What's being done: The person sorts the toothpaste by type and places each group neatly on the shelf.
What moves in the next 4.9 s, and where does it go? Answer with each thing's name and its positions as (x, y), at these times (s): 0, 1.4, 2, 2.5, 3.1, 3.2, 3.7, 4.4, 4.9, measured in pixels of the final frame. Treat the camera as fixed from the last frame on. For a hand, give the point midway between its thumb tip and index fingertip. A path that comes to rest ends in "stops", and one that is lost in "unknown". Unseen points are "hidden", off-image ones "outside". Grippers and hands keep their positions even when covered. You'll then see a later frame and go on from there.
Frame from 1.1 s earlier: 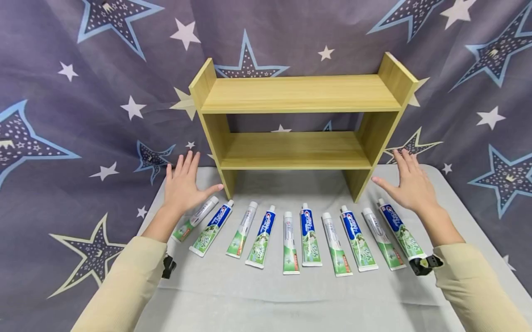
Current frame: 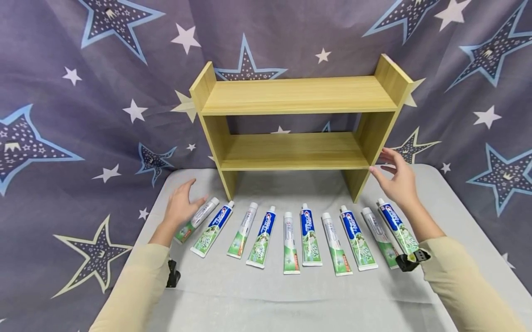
white and green toothpaste tube: (197, 220) (198, 220) (200, 222) (201, 222) (199, 215) (199, 214) (214, 209) (232, 197) (233, 180)
left hand: (195, 188) (192, 217) (194, 220) (194, 222) (193, 216) (195, 215) (211, 209) (226, 197) (227, 180)

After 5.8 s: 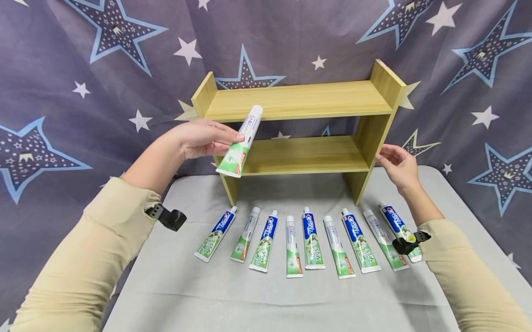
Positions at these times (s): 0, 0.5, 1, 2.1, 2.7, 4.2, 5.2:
white and green toothpaste tube: (244, 140) (245, 113) (239, 103) (236, 99) stops
left hand: (237, 141) (239, 113) (229, 101) (222, 94) (226, 97) (218, 201) (215, 227)

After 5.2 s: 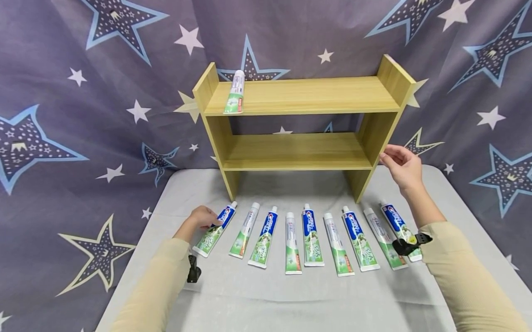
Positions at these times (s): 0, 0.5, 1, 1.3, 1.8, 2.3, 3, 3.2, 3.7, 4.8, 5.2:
blue and green Crest toothpaste tube: (216, 229) (219, 230) (222, 230) (230, 227) (247, 217) (256, 199) (255, 161) (254, 157) (252, 150) stops
left hand: (214, 222) (217, 223) (222, 222) (229, 219) (243, 209) (254, 190) (246, 155) (244, 151) (243, 147) stops

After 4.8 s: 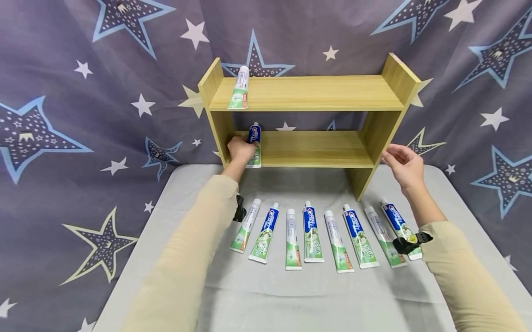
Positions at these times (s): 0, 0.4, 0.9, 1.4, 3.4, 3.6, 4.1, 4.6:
left hand: (248, 143) (248, 142) (244, 148) (239, 170) (245, 221) (245, 222) (246, 224) (247, 217)

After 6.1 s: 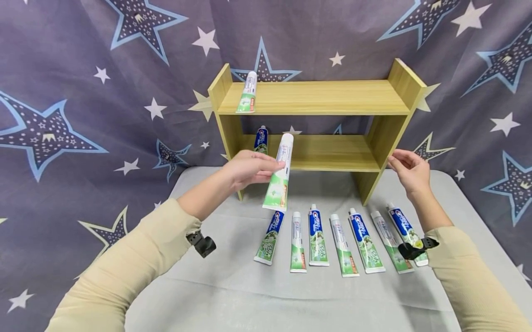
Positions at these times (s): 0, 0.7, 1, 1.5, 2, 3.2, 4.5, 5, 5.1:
white and green toothpaste tube: (281, 172) (281, 134) (279, 112) (280, 90) (277, 92) stops
left hand: (276, 166) (276, 127) (274, 108) (271, 83) (265, 81) (269, 81) (266, 203) (269, 227) (269, 228)

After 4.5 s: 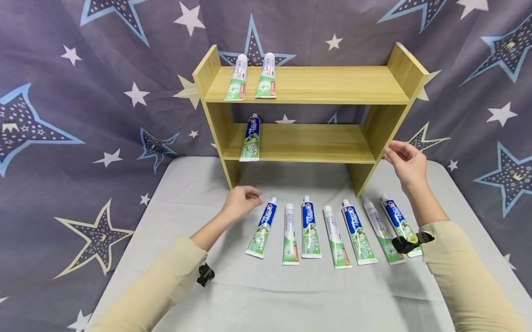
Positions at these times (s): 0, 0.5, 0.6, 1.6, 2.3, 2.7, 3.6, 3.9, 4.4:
blue and green Crest toothpaste tube: (263, 228) (264, 228) (264, 228) (270, 228) (272, 223) (273, 217) (282, 201) (286, 193) (290, 163)
left hand: (257, 197) (261, 221) (261, 222) (264, 223) (267, 219) (268, 214) (278, 196) (281, 188) (284, 160)

